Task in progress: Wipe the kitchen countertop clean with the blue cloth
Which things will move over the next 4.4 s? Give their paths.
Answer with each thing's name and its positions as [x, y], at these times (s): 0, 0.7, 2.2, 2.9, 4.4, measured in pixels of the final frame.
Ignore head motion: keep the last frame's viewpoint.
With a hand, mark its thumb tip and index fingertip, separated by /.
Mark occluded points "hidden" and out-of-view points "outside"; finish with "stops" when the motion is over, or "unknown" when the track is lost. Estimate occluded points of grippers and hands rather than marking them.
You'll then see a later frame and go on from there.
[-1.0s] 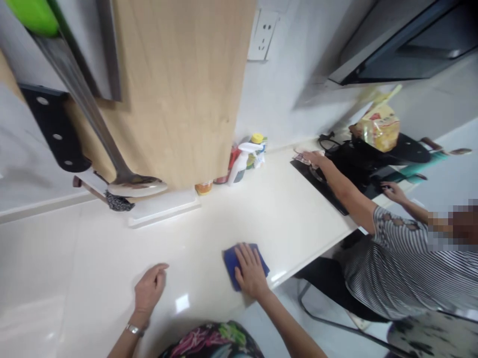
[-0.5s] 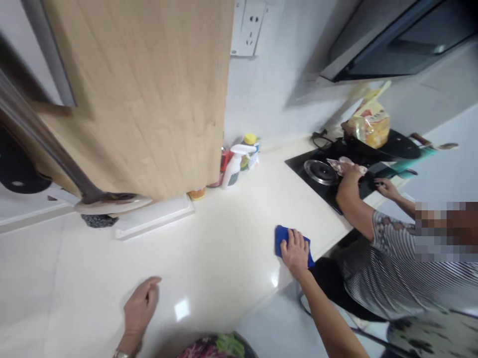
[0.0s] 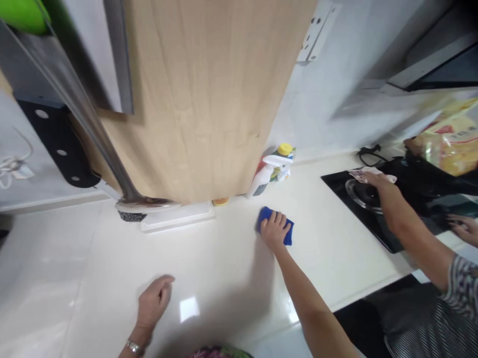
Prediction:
blue cloth: [275, 226] [203, 277] [197, 295] [158, 301] [113, 279]
left hand: [166, 285]/[172, 280] [173, 282]/[178, 272] [201, 331]/[198, 308] [113, 326]/[113, 327] [124, 268]/[124, 252]
right hand: [267, 220]/[275, 212] [213, 270]/[213, 253] [217, 289]/[217, 280] [191, 284]/[192, 277] [195, 311]/[193, 305]

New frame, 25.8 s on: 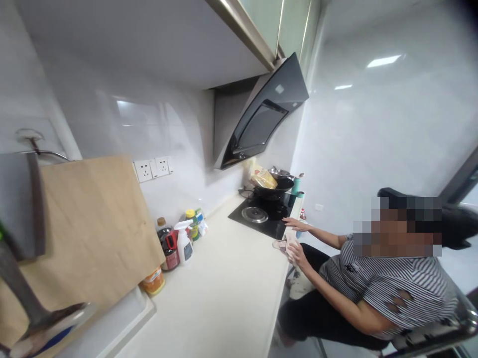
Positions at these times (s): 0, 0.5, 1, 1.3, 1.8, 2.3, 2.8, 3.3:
blue cloth: hidden outside outside outside outside outside outside [147, 318]

